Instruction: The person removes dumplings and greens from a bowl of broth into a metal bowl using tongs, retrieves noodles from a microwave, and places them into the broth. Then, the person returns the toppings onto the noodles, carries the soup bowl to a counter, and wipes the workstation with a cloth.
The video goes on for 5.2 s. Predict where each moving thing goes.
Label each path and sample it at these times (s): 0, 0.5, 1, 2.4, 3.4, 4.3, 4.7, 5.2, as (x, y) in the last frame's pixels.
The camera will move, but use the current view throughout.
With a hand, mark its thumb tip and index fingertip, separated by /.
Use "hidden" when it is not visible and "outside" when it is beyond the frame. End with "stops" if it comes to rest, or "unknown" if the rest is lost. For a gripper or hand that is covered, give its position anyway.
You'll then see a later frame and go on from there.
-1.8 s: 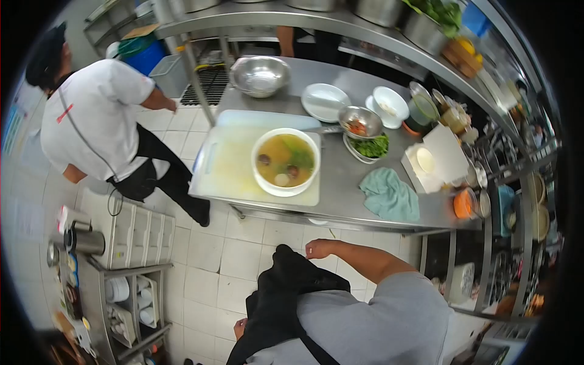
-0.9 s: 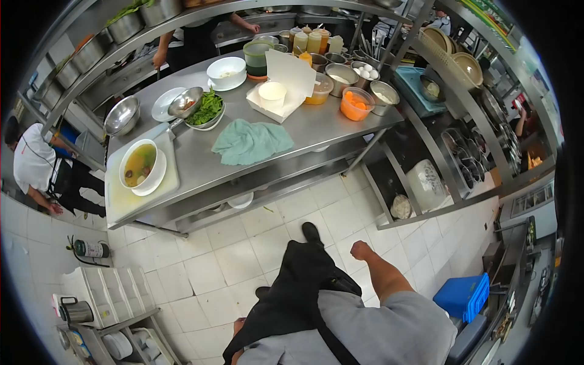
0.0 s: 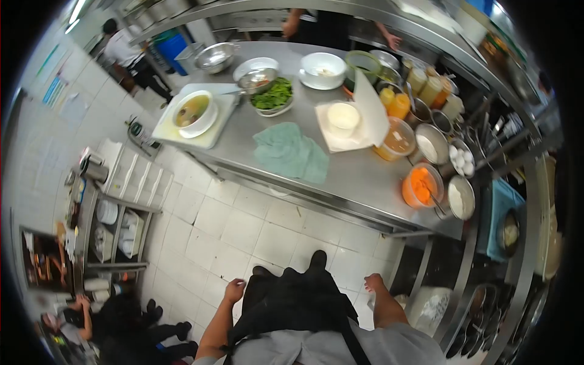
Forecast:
left hand: (245, 281)/(244, 281) (226, 308)/(226, 308) (191, 279)/(191, 282) (178, 287)/(180, 290) (83, 212)/(85, 212) (118, 177)/(121, 179) (137, 205)/(138, 204) (184, 201)/(186, 201)
right hand: (364, 273)/(365, 279) (330, 233)/(332, 235) (314, 276)/(322, 281) (218, 207)/(222, 207) (134, 157)/(137, 157) (150, 281)/(148, 282) (162, 275)/(158, 277) (192, 318)/(192, 317)

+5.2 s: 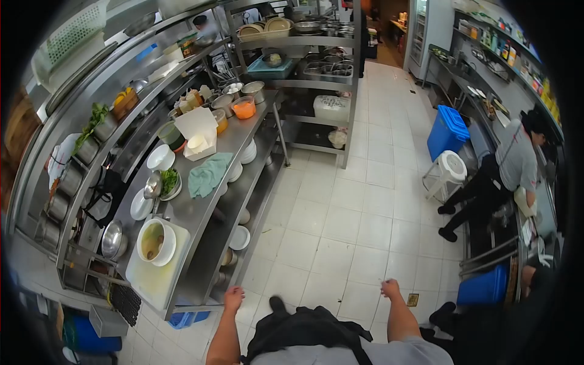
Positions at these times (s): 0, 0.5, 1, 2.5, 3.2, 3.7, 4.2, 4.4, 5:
small steel bowl: hidden hidden hidden (481, 55) (481, 55) (480, 53) (423, 55) (411, 65) (404, 85)
left hand: (238, 286)/(240, 287) (281, 262)/(274, 264) (367, 124)/(365, 125) (393, 94)/(391, 95) (404, 75)/(403, 76) (416, 82)/(415, 84) (412, 75)/(412, 78) (413, 78)/(412, 81) (417, 80)/(412, 84)
right hand: (381, 280)/(382, 282) (405, 282)/(404, 285) (420, 238)/(418, 241) (453, 67)/(454, 70) (478, 52)/(480, 53) (483, 53)/(484, 52) (419, 56)/(418, 57) (411, 58)/(410, 59) (400, 77)/(399, 79)

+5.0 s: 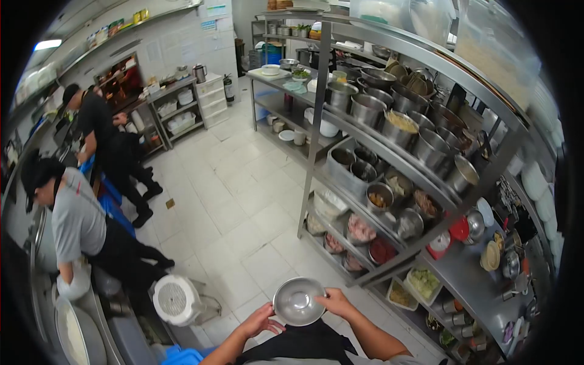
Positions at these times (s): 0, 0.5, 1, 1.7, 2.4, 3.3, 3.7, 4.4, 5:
small steel bowl: (299, 301) (218, 228) (200, 147) (187, 126) (191, 90) (171, 87) (170, 86) (198, 78) (223, 76)
metal tongs: hidden hidden hidden hidden hidden hidden (177, 70) (215, 71) (247, 66)
left hand: (271, 304)/(279, 303) (212, 232)/(212, 230) (194, 148)/(195, 149) (186, 125)/(187, 127) (188, 88)/(187, 91) (167, 86)/(168, 88) (167, 85)/(168, 87) (194, 76)/(196, 77) (219, 74)/(221, 76)
right hand: (316, 297)/(318, 297) (262, 206)/(267, 209) (302, 214)/(301, 218) (235, 110)/(237, 112) (236, 107)/(240, 108) (175, 71)/(176, 71) (178, 71)/(179, 71) (212, 72)/(211, 74) (243, 67)/(247, 68)

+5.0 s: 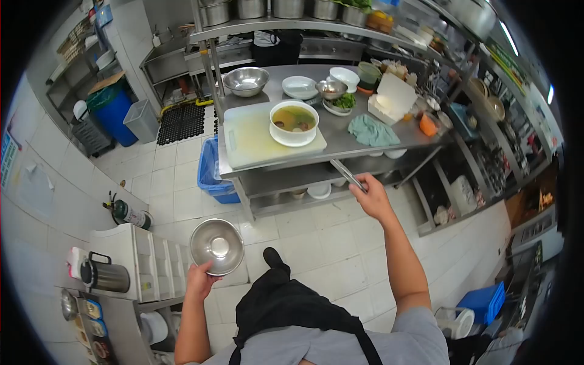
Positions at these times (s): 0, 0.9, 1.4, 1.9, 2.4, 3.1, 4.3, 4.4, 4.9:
small steel bowl: (216, 247) (256, 187) (266, 190) (263, 140) (273, 129) (274, 138) (274, 138) (277, 133) (282, 122)
metal tongs: (348, 174) (306, 103) (302, 106) (311, 79) (313, 91) (308, 86) (313, 97) (315, 87) (307, 81)
large piece of bok choy: (302, 118) (302, 118) (293, 113) (299, 83) (302, 96) (273, 147) (274, 147) (276, 143) (282, 134)
small green leaf: hidden hidden hidden hidden hidden hidden (300, 101) (302, 94) (292, 127)
left hand: (210, 258)/(214, 253) (257, 194)/(253, 194) (268, 199)/(264, 199) (263, 149)/(259, 150) (265, 133)/(256, 136) (255, 142)/(262, 144) (254, 142)/(260, 145) (257, 135)/(262, 140) (264, 123)/(269, 129)
right hand: (351, 185)/(356, 178) (311, 101)/(311, 99) (308, 104)/(305, 104) (319, 78)/(315, 78) (320, 92)/(316, 90) (318, 84)/(312, 84) (320, 95)/(316, 93) (323, 87)/(319, 86) (316, 81)/(312, 79)

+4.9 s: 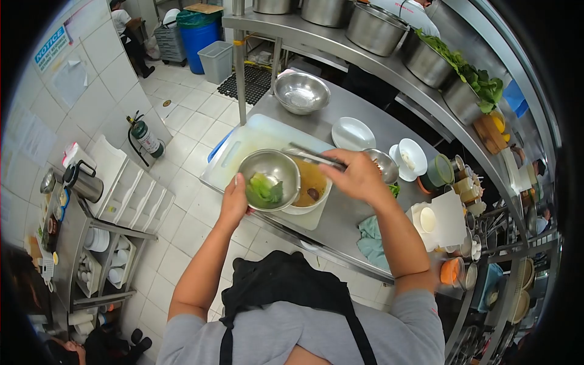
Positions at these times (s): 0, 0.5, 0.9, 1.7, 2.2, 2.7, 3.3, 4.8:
small steel bowl: (268, 180) (212, 218) (213, 225) (224, 223) (225, 223) (239, 215) (266, 206) (248, 218)
metal tongs: (317, 157) (321, 177) (321, 187) (321, 192) (318, 192) (324, 184) (306, 190) (314, 186)
large piece of bok choy: (263, 190) (214, 225) (216, 231) (226, 229) (227, 230) (240, 222) (265, 214) (246, 225)
pale dumpling: hidden hidden hidden hidden hidden (302, 182) (275, 203) (255, 216)
left hand: (241, 171)/(251, 176) (184, 218)/(201, 222) (185, 224)/(202, 228) (195, 219)/(212, 227) (196, 220)/(211, 225) (210, 209)/(224, 215) (237, 196)/(249, 201) (219, 211)/(232, 215)
right hand: (325, 167)/(327, 157) (325, 177)/(332, 174) (326, 189)/(330, 182) (332, 193)/(335, 185) (326, 194)/(328, 189) (336, 188)/(338, 184) (317, 199)/(317, 188) (323, 189)/(326, 184)

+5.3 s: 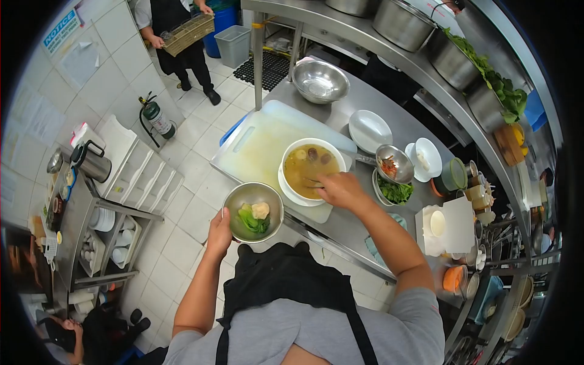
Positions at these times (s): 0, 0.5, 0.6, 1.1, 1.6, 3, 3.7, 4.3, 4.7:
small steel bowl: (253, 213) (249, 214) (250, 215) (256, 209) (272, 198) (243, 216) (243, 216) (248, 215) (263, 210)
metal tongs: (314, 183) (310, 176) (308, 174) (317, 171) (337, 171) (314, 174) (315, 185) (323, 178) (331, 177)
large piece of bok choy: (252, 220) (248, 222) (248, 222) (254, 217) (268, 206) (239, 223) (240, 224) (245, 223) (258, 219)
pale dumpling: (260, 211) (257, 212) (257, 213) (263, 208) (279, 198) (250, 212) (251, 212) (256, 211) (270, 207)
pale dumpling: hidden (294, 170) (293, 169) (298, 162) (313, 159) (243, 220) (244, 221) (250, 220) (262, 216)
pale dumpling: hidden hidden hidden hidden hidden hidden (306, 192) (301, 175) (309, 173)
left hand: (225, 205)/(237, 207) (221, 208)/(234, 211) (222, 207)/(234, 210) (226, 202)/(240, 206) (242, 188)/(255, 192) (214, 210)/(227, 212) (216, 210)/(228, 213) (220, 208)/(233, 210) (235, 201)/(246, 204)
right hand: (321, 190)/(321, 179) (316, 183)/(320, 173) (315, 181)/(319, 171) (326, 178)/(328, 170) (347, 179)/(349, 170) (324, 178)/(330, 175) (326, 188)/(335, 191) (334, 185)/(336, 182) (342, 182)/(342, 178)

